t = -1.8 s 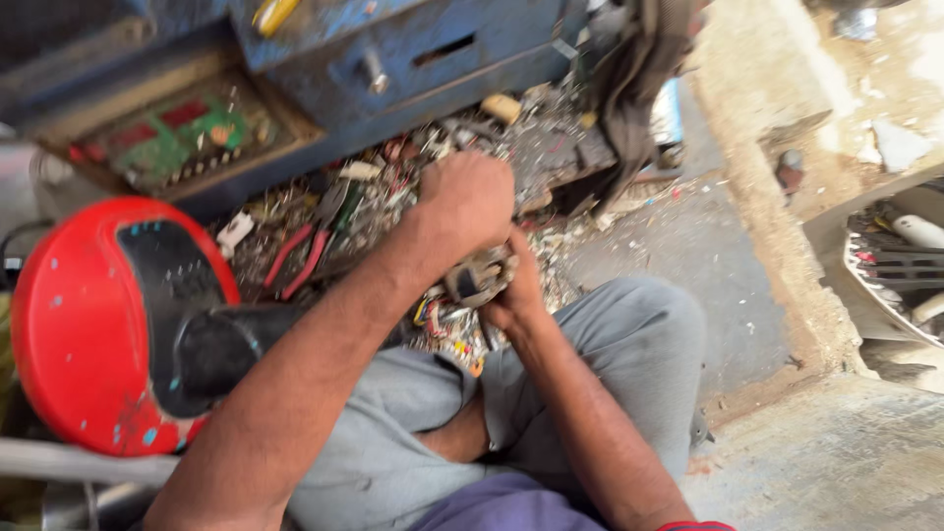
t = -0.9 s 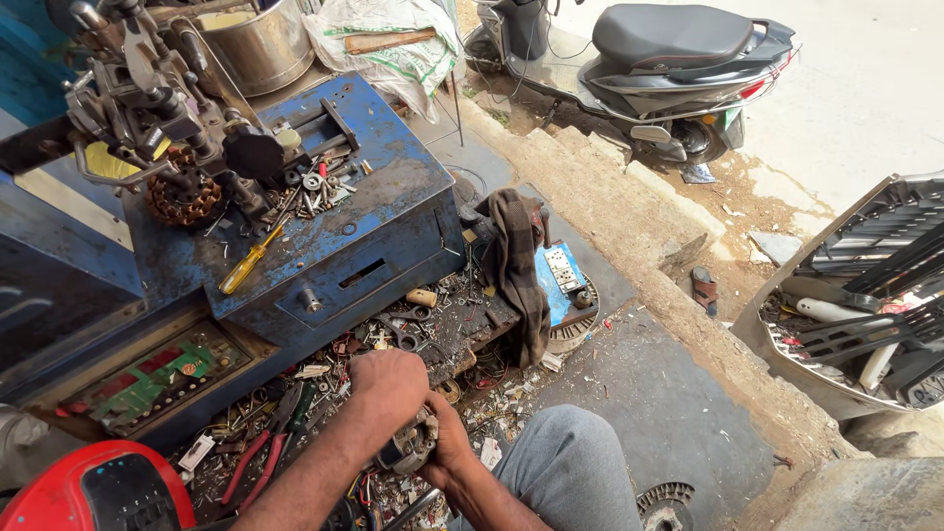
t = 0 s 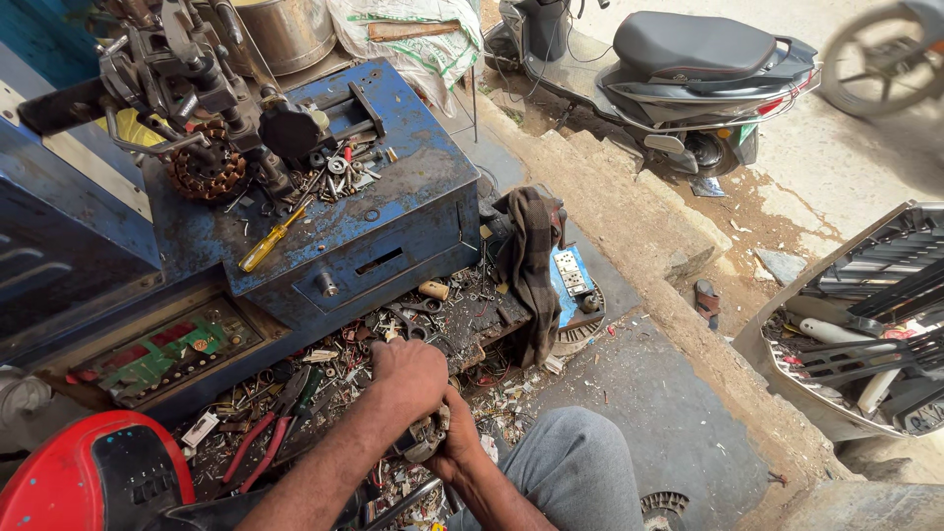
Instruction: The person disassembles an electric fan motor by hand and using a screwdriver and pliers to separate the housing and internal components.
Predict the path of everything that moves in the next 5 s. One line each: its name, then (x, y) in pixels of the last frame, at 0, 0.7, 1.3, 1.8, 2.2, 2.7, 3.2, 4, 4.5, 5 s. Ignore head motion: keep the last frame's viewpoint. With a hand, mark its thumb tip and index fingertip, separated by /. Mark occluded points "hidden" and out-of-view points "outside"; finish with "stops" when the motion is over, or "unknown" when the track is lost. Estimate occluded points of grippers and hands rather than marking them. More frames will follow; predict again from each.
electric fan motor: (423, 434) (426, 434) (429, 430) (431, 432) (433, 430) (435, 430) (437, 432) stops
left hand: (430, 390)/(423, 375) (427, 380)/(420, 380) (435, 380)/(428, 372) (434, 372)/(428, 361) (430, 372)/(427, 378) (437, 370)/(427, 366) stops

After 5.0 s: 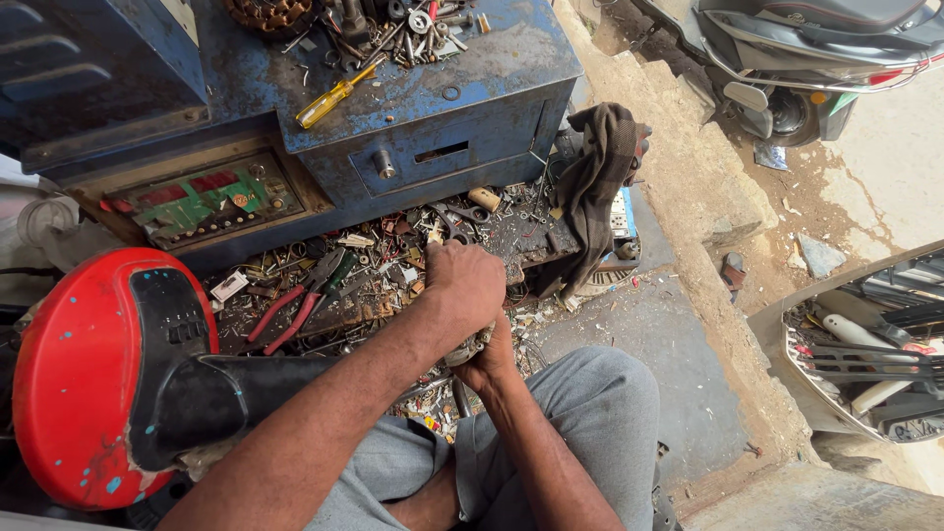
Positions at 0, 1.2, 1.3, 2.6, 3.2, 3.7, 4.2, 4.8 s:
electric fan motor: (469, 341) (467, 344) (467, 345) (455, 341) (454, 332) (457, 346) (459, 339) (448, 328)
yellow-handled screwdriver: (336, 94) (336, 94) (336, 94) hidden hidden hidden (300, 243) (393, 370)
right hand: (480, 289)/(447, 289) (478, 292)/(450, 294) (476, 292)/(450, 293) (471, 302)/(428, 315) (470, 300)/(437, 305) (472, 309)/(443, 313) (478, 305)/(438, 314) (469, 297)/(435, 302)

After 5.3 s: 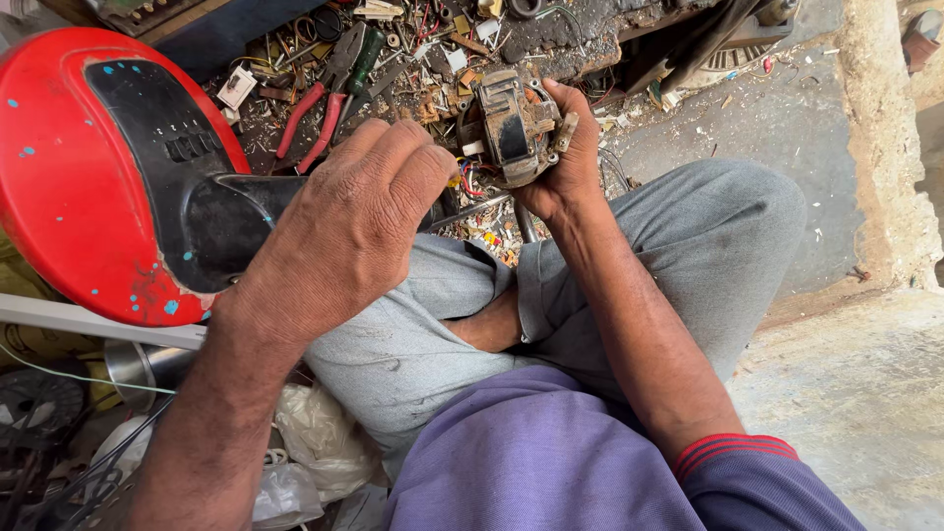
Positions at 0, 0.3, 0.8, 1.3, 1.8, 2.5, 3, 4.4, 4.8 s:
yellow-handled screwdriver: (453, 178) hidden hidden hidden hidden hidden hidden (464, 180) (476, 189)
left hand: (411, 199)/(443, 171) (440, 200)/(457, 185) (476, 197)/(484, 171) (493, 182)/(463, 187) (496, 195)/(457, 192) (471, 187)/(479, 139) (465, 196)/(453, 149) (485, 189)/(455, 142) (487, 196)/(483, 149)

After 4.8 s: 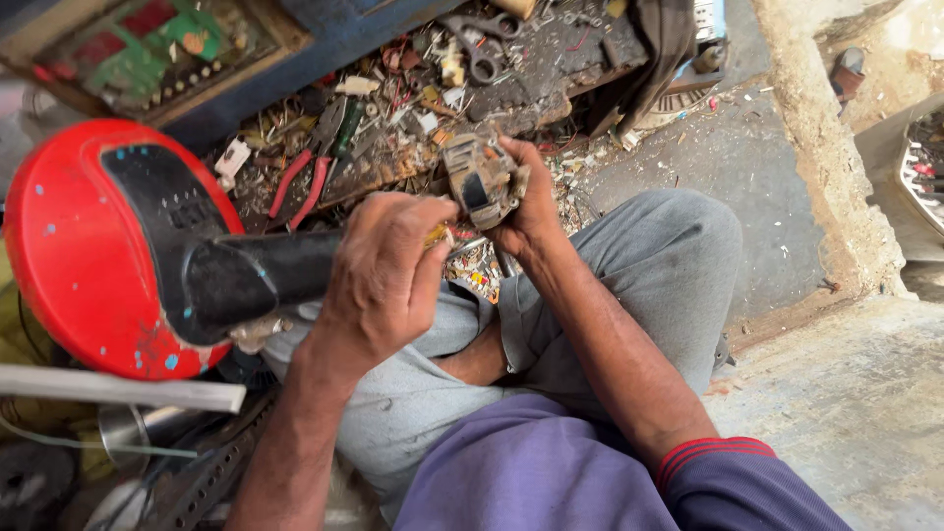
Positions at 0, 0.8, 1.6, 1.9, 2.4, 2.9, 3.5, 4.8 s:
yellow-handled screwdriver: (437, 235) (421, 228) (417, 227) (412, 226) (415, 222) (409, 226) (407, 228) hidden
left hand: (449, 240)/(440, 202) (455, 231)/(422, 193) (448, 232)/(412, 180) (446, 228)/(408, 186) (449, 221)/(404, 187) (438, 220)/(415, 194) (442, 225)/(411, 192) (438, 228)/(425, 193)

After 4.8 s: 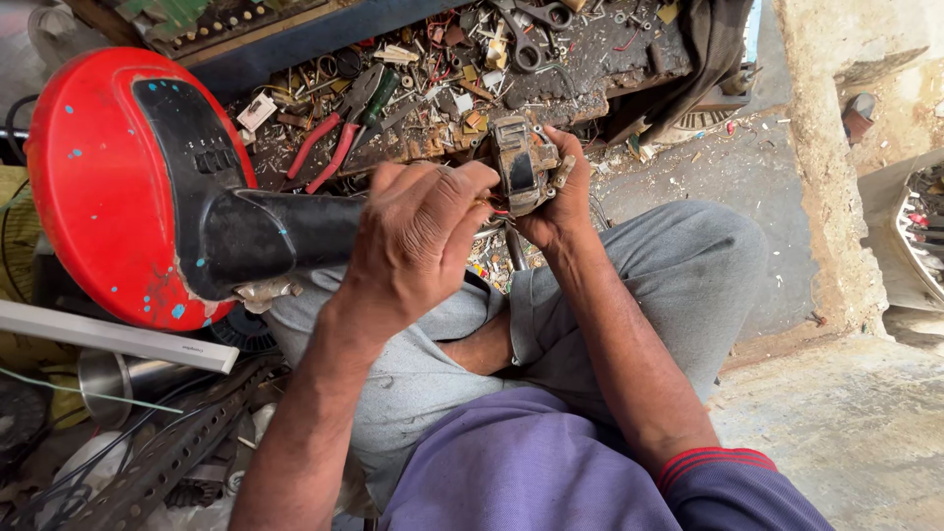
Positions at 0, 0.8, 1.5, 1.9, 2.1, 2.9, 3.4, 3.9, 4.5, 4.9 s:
yellow-handled screwdriver: hidden (479, 201) (471, 204) hidden hidden hidden (464, 206) (367, 219) (472, 225) (462, 227)
left hand: (492, 207)/(490, 169) (500, 211)/(494, 182) (508, 212)/(479, 164) (506, 202)/(488, 160) (497, 203)/(485, 161) (490, 209)/(488, 175) (505, 221)/(466, 157) (387, 211)/(383, 194) (488, 212)/(472, 216) (485, 208)/(473, 195)

